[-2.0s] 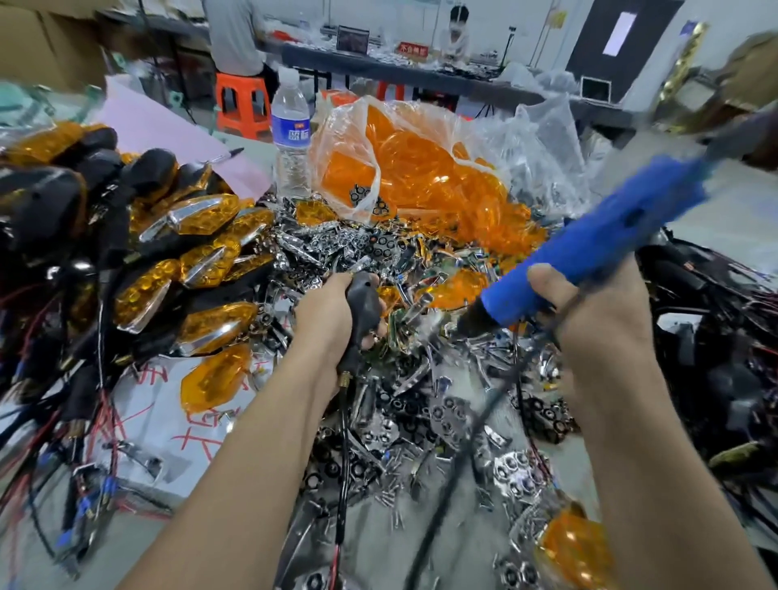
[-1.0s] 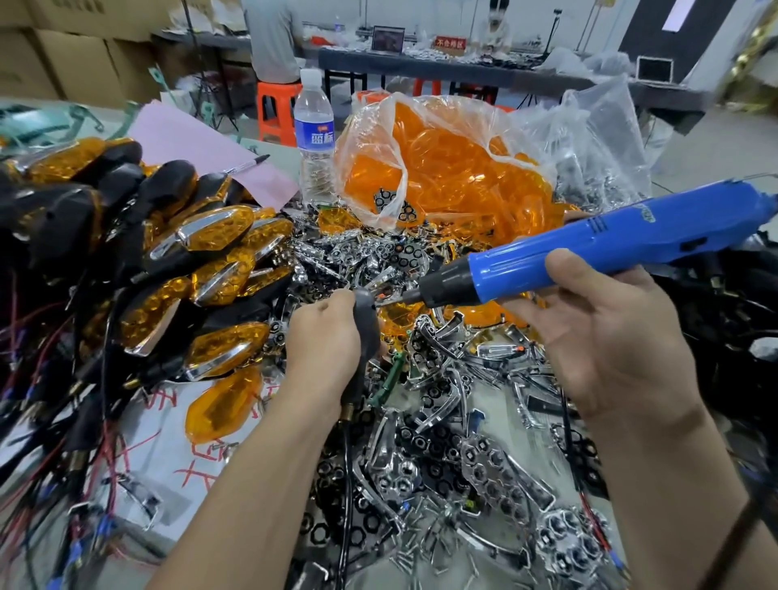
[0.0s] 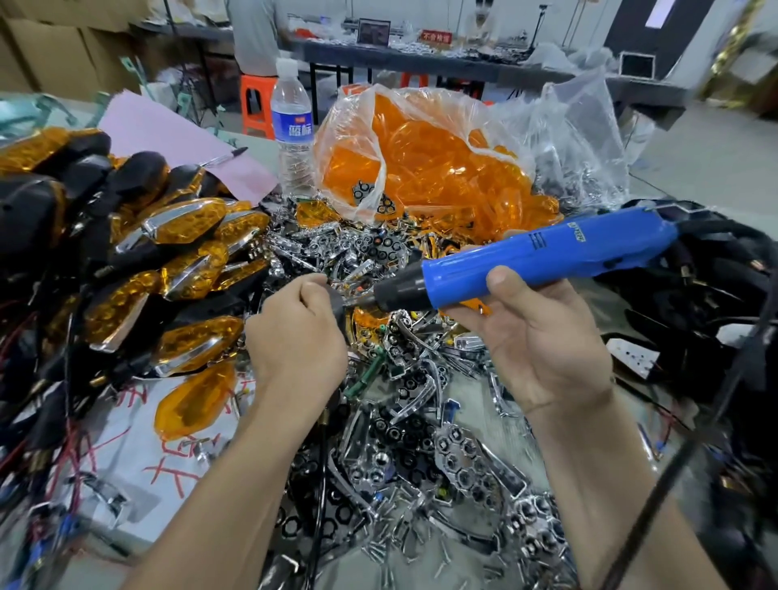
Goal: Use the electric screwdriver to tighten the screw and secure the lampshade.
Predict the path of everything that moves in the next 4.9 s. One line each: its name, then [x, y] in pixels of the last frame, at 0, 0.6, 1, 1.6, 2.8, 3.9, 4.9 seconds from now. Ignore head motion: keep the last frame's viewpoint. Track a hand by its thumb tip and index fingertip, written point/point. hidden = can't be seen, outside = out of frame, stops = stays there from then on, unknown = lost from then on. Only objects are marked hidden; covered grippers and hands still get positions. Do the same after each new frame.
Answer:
blue electric screwdriver: [525, 262] [535, 259] [573, 296] [567, 312] [508, 482] stops
assembled black and amber turn signal: [333, 310] [338, 314] [324, 334] [256, 273] [216, 382] stops
left hand: [295, 284]/[325, 278] [307, 282]/[347, 288] [318, 296]/[347, 302] [261, 209]/[291, 233] outside/[308, 525] [332, 452]/[335, 430] [371, 296]/[377, 293]
right hand: [484, 276]/[496, 251] [479, 291]/[499, 240] [510, 343]/[548, 253] [500, 287]/[532, 320] outside/[326, 538] [481, 477]/[485, 430] [508, 329]/[491, 320]

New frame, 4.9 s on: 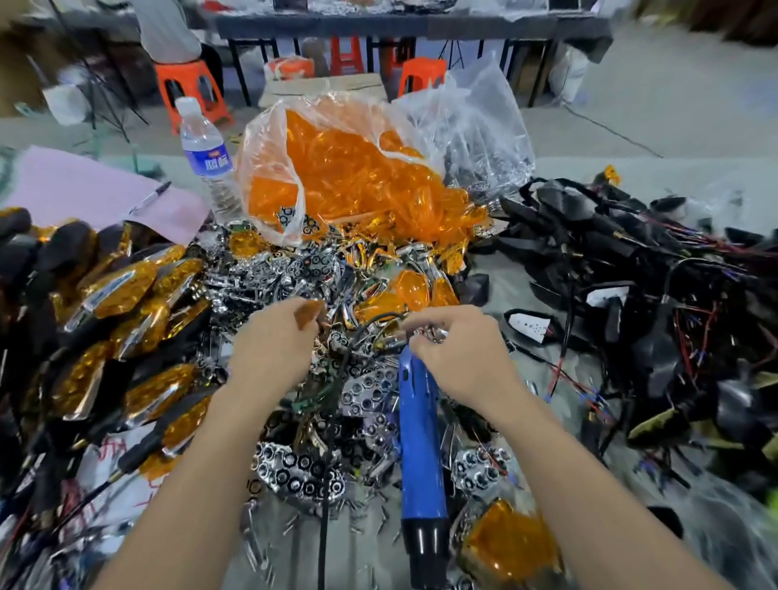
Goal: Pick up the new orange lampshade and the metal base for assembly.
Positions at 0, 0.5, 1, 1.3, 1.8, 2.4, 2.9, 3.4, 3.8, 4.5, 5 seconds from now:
orange lampshade: [314, 315] [339, 326] [308, 334] [304, 339] [334, 324] [345, 326] [348, 332] [355, 342] [350, 336] [348, 339] [348, 360]
chrome trim strip: hidden hidden hidden [351, 301] [404, 311] [361, 356] [370, 361] [379, 373] [370, 361] [358, 381] [361, 374]
left hand: [308, 318]/[314, 314] [357, 336]/[347, 306] [294, 337]/[292, 339] [308, 345]/[300, 351] [328, 360]/[327, 344] [350, 351]/[341, 355] [348, 361]/[343, 363] [355, 373]/[346, 377] [349, 370]/[338, 372] [356, 377]/[363, 341] [382, 406]/[370, 330]
right hand: [416, 333]/[401, 328] [364, 318]/[353, 317] [343, 304]/[342, 294] [351, 289]/[343, 290] [420, 300]/[411, 287] [366, 332]/[366, 330] [372, 334]/[373, 335] [377, 348]/[379, 345] [370, 343]/[372, 341] [344, 348]/[373, 369] [362, 343]/[340, 348]

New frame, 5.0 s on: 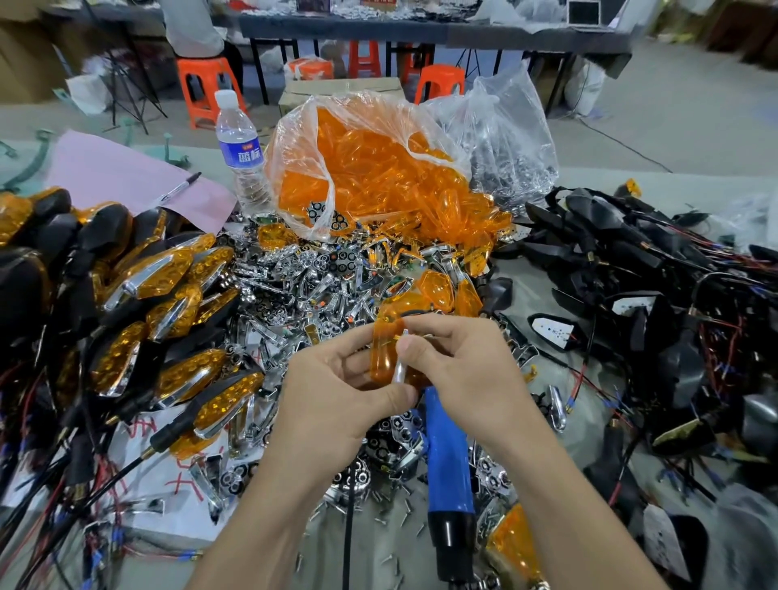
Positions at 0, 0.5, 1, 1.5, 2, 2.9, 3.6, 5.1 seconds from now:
orange lampshade: [388, 350] [397, 356] [399, 353] [407, 353] [412, 343] hidden hidden hidden
chrome trim strip: [400, 365] [413, 368] [410, 368] [415, 354] hidden hidden hidden hidden
black lamp housing with white LED board: [556, 332] [556, 332] [556, 332] [556, 332] [555, 331] [421, 317] [422, 350] [421, 375]
left hand: [420, 397]/[412, 322] [397, 367]/[417, 328] [429, 410]/[420, 331] [416, 405]/[419, 331] [390, 360]/[407, 330] [423, 308]/[446, 296] [424, 344]/[448, 324] [429, 362]/[448, 353]
right hand: [399, 336]/[381, 338] [401, 337]/[415, 374] [394, 344]/[412, 365] [405, 369]/[398, 362] [581, 342]/[560, 307] [410, 331]/[412, 334] [430, 357]/[435, 405] [441, 387]/[448, 365]

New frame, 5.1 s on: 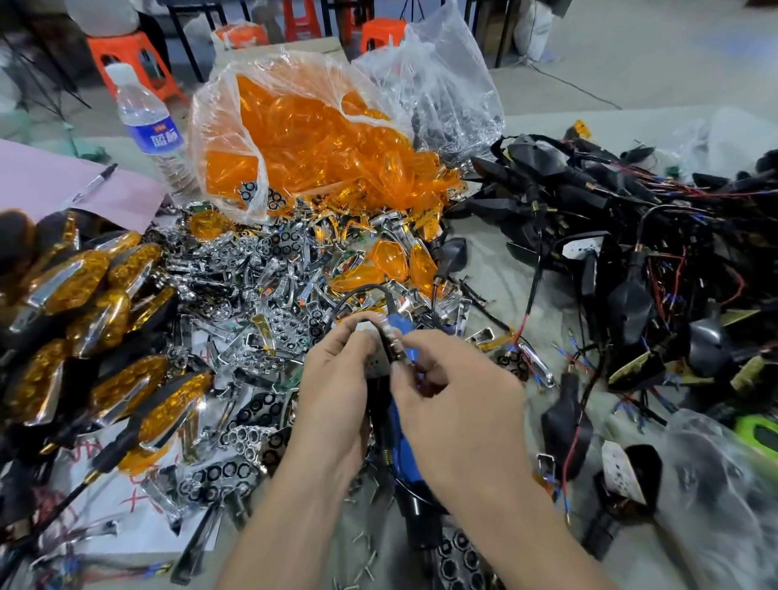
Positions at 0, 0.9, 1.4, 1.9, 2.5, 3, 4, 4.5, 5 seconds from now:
black lamp housing with white LED board: [373, 353] [362, 366] [365, 383] [361, 389] [362, 384] [344, 371] [382, 381] [389, 395] [390, 396]
chrome multi-hole reflector: [394, 346] [383, 367] [384, 368] [379, 376] [375, 370] [362, 354] [385, 364] [394, 374] [389, 378]
left hand: [380, 337]/[395, 326] [378, 330]/[392, 321] [362, 326]/[404, 326] [368, 328]/[395, 333] [368, 325]/[391, 330] [342, 313]/[372, 320] [380, 322]/[406, 320] [390, 330]/[411, 324] [378, 327]/[395, 331]
right hand: [391, 363]/[396, 339] [392, 378]/[388, 349] [393, 378]/[386, 342] [391, 381]/[395, 322] [371, 383]/[384, 344] [359, 366]/[374, 342] [384, 391]/[403, 368] [383, 378]/[415, 378] [380, 390]/[399, 374]

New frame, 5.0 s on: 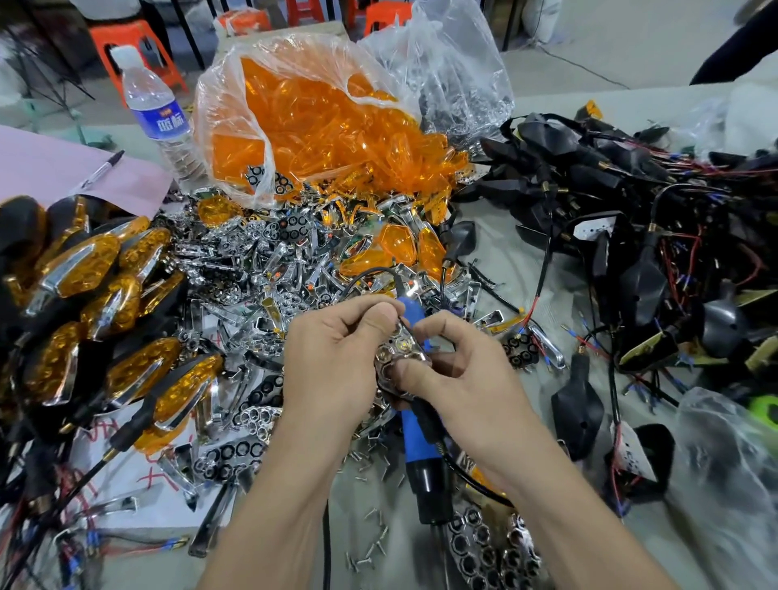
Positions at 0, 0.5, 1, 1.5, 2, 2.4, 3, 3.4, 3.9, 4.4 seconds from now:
orange lampshade: hidden hidden [359, 312] [327, 300] [354, 317] [366, 332] [374, 338] stops
chrome trim strip: hidden hidden hidden [334, 303] [367, 313] [384, 331] [388, 342] [392, 341] [389, 344] [391, 337]
black lamp housing with white LED board: [401, 365] [390, 368] [328, 361] [329, 361] [354, 364] [359, 368] [364, 351] [367, 350] [365, 347] [361, 348]
chrome multi-hole reflector: [399, 354] [388, 360] [329, 358] [329, 358] [353, 366] [356, 374] hidden hidden hidden hidden
left hand: [387, 305]/[405, 308] [377, 319]/[398, 325] [320, 330]/[319, 318] [320, 324]/[327, 306] [354, 322]/[365, 309] [361, 330]/[368, 303] [345, 331]/[366, 301] [354, 334]/[367, 296] [365, 329]/[367, 284] [367, 350]/[370, 296]
right hand: [390, 366]/[408, 350] [387, 385]/[397, 361] [375, 287]/[366, 314] [350, 295]/[344, 274] [365, 346]/[360, 283] [372, 369]/[356, 313] [357, 371]/[379, 321] [364, 369]/[363, 336] [354, 362]/[379, 343] [368, 369]/[344, 320]

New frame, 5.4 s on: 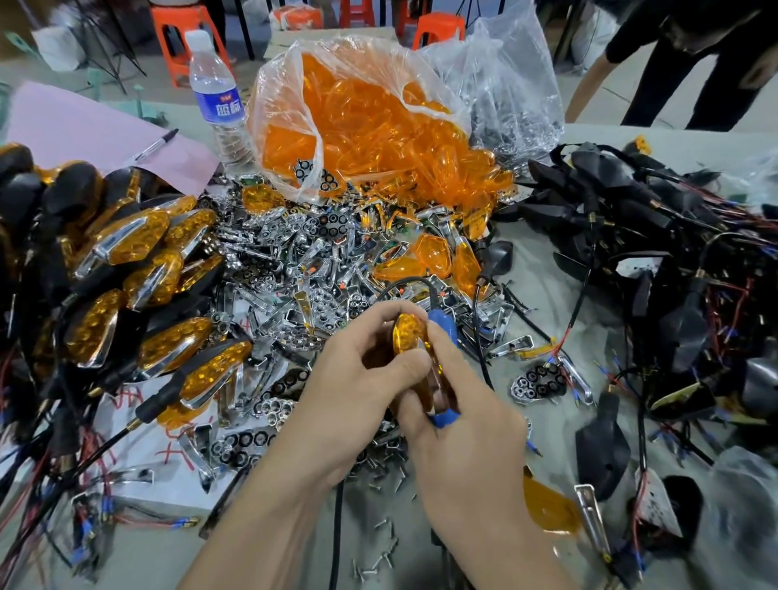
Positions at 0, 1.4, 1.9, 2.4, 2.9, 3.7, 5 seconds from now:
orange lampshade: [416, 350] [420, 360] [385, 376] [401, 331] [464, 330] [449, 342] [400, 342]
chrome trim strip: [433, 375] [430, 384] [439, 371] [448, 359] [455, 348] [447, 357] [394, 347]
black lamp housing with white LED board: [404, 355] [439, 345] [411, 363] [426, 333] [444, 315] [429, 329] [388, 355]
left hand: [422, 361]/[433, 325] [433, 375]/[437, 315] [413, 388]/[397, 342] [420, 341]/[401, 261] [428, 376]/[425, 321] [452, 375]/[453, 344] [392, 372]/[397, 298]
right hand: [396, 394]/[416, 319] [420, 409]/[428, 319] [405, 388]/[390, 344] [396, 381]/[402, 353] [438, 364]/[437, 311] [441, 362]/[422, 313] [417, 326]/[404, 313]

